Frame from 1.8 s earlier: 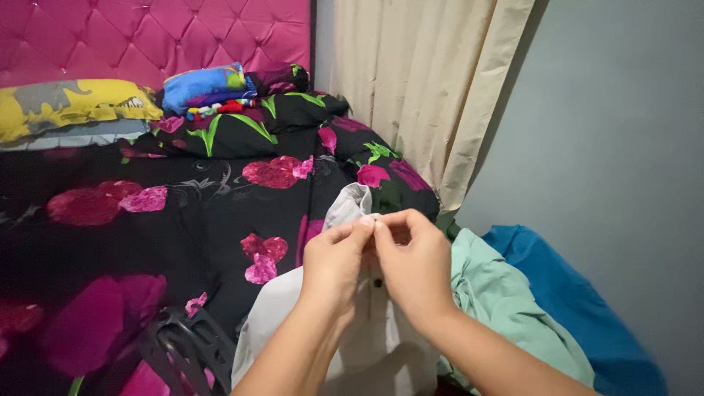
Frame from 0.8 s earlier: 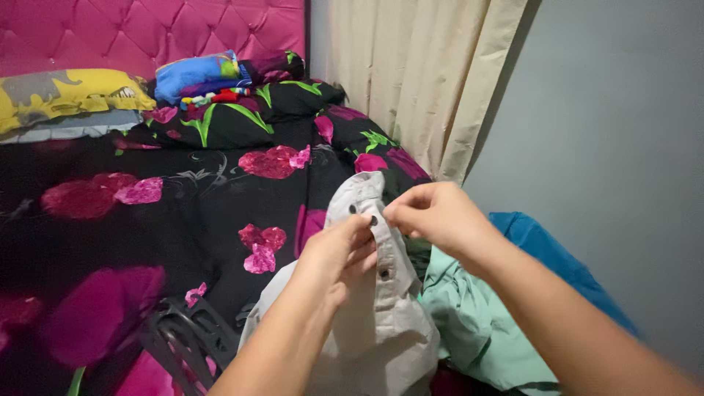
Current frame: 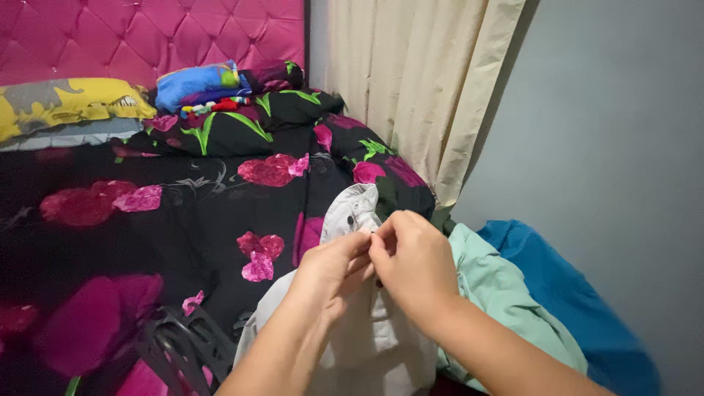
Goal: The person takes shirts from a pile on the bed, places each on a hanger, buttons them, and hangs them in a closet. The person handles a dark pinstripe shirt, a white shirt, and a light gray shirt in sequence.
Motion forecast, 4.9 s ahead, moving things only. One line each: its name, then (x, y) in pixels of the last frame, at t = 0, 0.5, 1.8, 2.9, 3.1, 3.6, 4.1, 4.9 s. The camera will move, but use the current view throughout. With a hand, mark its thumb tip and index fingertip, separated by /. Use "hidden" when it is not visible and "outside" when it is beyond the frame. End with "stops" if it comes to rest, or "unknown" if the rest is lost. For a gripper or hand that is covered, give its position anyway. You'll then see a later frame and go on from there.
light gray button-up shirt: (368, 335) (365, 326) (360, 327) (358, 329) (360, 337) (357, 341) (353, 345) (348, 322)
left hand: (363, 236)/(373, 236) (362, 236)/(362, 240) (336, 230)/(344, 227) (363, 252)/(362, 264) (346, 257)/(350, 262) (353, 259)/(347, 250) (358, 256)/(338, 241) (332, 252)/(336, 250)
right hand: (378, 240)/(387, 242) (371, 231)/(364, 246) (401, 229)/(393, 231) (385, 208)/(376, 211) (367, 254)/(369, 263) (364, 260)/(366, 256) (364, 257)/(369, 258) (405, 204)/(391, 209)

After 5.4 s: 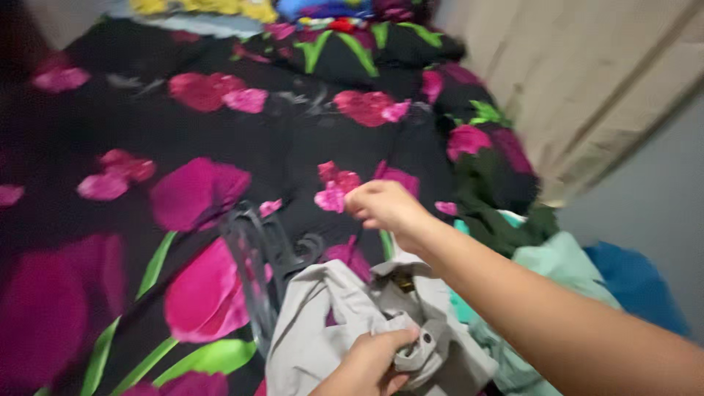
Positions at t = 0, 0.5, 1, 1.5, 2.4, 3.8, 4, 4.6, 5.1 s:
light gray button-up shirt: (357, 324) (370, 346) (383, 332) (389, 332) (404, 263) (424, 286) (421, 278) (399, 265) (417, 259)
black plastic hanger: hidden (285, 266) (301, 249) (389, 181) (566, 250) (552, 216) (528, 170) (483, 169) (511, 123)
left hand: (411, 334)/(409, 338) (348, 317)/(364, 316) (379, 355)/(378, 340) (356, 279)/(362, 280) (585, 240)/(583, 215) (505, 186)/(466, 169) (481, 151)/(450, 144) (423, 147)/(401, 123) (427, 117)/(425, 81)
right hand: (353, 203)/(351, 208) (285, 295)/(305, 283) (294, 245)/(295, 249) (425, 184)/(420, 189) (562, 246)/(553, 245) (637, 208)/(629, 203) (692, 255)/(692, 251) (627, 216)/(622, 215) (550, 209)/(541, 198)

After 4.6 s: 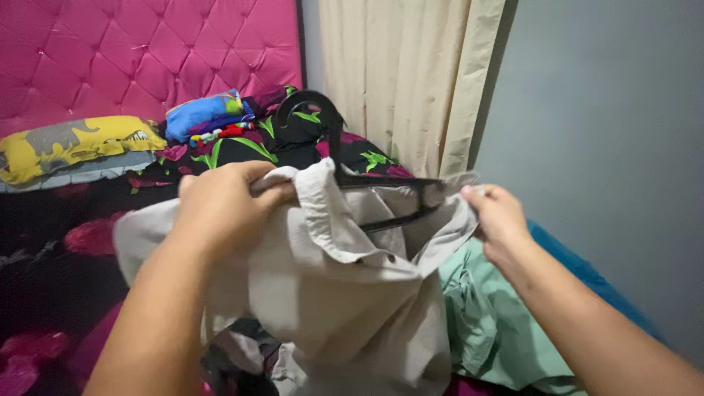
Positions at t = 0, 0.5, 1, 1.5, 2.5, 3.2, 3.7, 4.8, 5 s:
light gray button-up shirt: (324, 286) (327, 271) (354, 271) (355, 279) (342, 269) (345, 206) (421, 334) (423, 350) (424, 355)
black plastic hanger: (343, 192) (348, 159) (372, 159) (348, 181) (349, 159) (501, 111) (529, 280) (551, 292) (551, 292)
left hand: (295, 192)/(281, 182) (294, 172)/(286, 150) (317, 149)/(290, 158) (273, 156)/(277, 136) (294, 148)/(280, 141) (396, 219)/(381, 203) (450, 362)/(437, 347) (468, 343)/(475, 337) (469, 336)/(474, 332)
right hand: (467, 192)/(465, 192) (388, 202)/(388, 198) (428, 174)/(431, 163) (414, 196)/(417, 182) (401, 177)/(402, 176) (545, 161)/(529, 166) (560, 307)/(558, 307) (487, 323)/(490, 339) (485, 345)/(485, 353)

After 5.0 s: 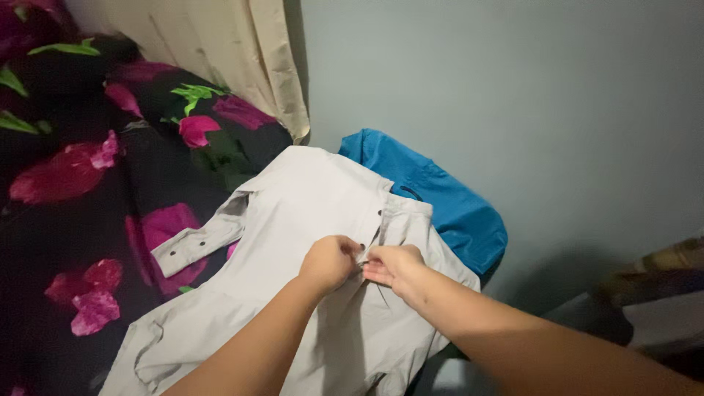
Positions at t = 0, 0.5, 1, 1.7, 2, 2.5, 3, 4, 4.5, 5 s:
light gray button-up shirt: (319, 288) (315, 285) (321, 283) (315, 280) (316, 282) (315, 284) (320, 285) (320, 276) (320, 273) (309, 279)
left hand: (352, 253)/(357, 247) (361, 246)/(358, 246) (365, 241)/(364, 241) (360, 232)/(352, 239) (352, 236)/(346, 239) (344, 246)/(335, 255) (346, 250)/(350, 258) (378, 231)/(383, 227) (381, 213)/(377, 217) (375, 208)/(370, 208)
right hand: (370, 251)/(372, 257) (377, 254)/(374, 261) (378, 247)/(375, 245) (364, 243)/(368, 244) (363, 246)/(365, 246) (378, 246)/(375, 251) (355, 250)/(360, 249) (401, 233)/(399, 236) (403, 237)/(405, 236) (385, 215)/(383, 213)

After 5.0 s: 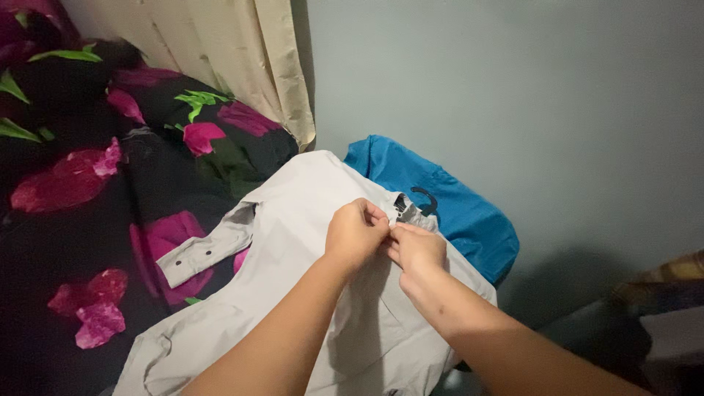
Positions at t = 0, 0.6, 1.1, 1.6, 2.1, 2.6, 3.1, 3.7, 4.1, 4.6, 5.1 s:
light gray button-up shirt: (319, 291) (324, 296) (318, 294) (322, 292) (328, 290) (328, 280) stops
left hand: (383, 221)/(378, 221) (391, 225)/(381, 233) (375, 229)/(369, 231) (382, 230)/(367, 213) (389, 239)/(385, 227) (394, 229)/(389, 222) (386, 251)/(384, 241) (397, 216)/(392, 217) (407, 218)/(401, 218) (399, 229)/(390, 229) (399, 233)/(393, 230)
right hand: (394, 227)/(392, 224) (390, 235)/(389, 236) (384, 238)/(386, 232) (396, 229)/(394, 232) (398, 219)/(411, 235) (416, 248)/(414, 249) (410, 255)/(407, 257) (416, 231)/(412, 233) (417, 223)/(410, 219) (404, 227)/(397, 226) (401, 232)/(393, 237)

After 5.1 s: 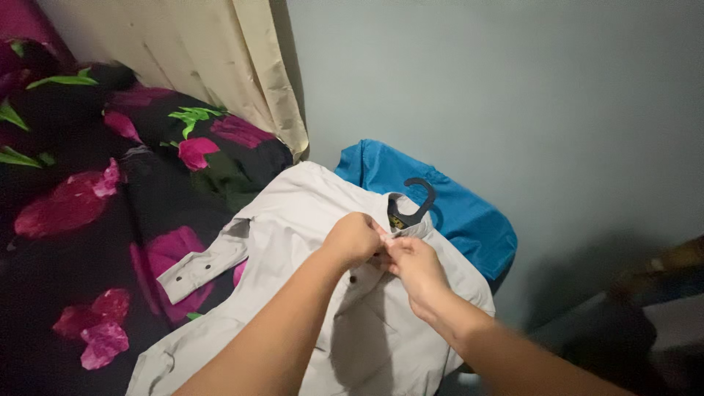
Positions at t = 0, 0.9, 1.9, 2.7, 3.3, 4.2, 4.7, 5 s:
light gray button-up shirt: (321, 299) (324, 301) (322, 295) (311, 306) (184, 295) (277, 292) (260, 308) (228, 342)
black plastic hanger: (410, 217) (410, 217) (410, 217) (383, 188) outside (340, 191) hidden hidden
left hand: (386, 240)/(380, 238) (384, 233)/(384, 227) (327, 292)/(323, 286) (309, 368)/(289, 363) (197, 386)/(188, 377) outside outside outside
right hand: (389, 239)/(381, 244) (395, 238)/(392, 239) (432, 233)/(440, 227) (405, 204)/(420, 203) (180, 110)/(190, 116) (220, 280)/(229, 268) (194, 295)/(187, 270) (180, 294)/(175, 267)

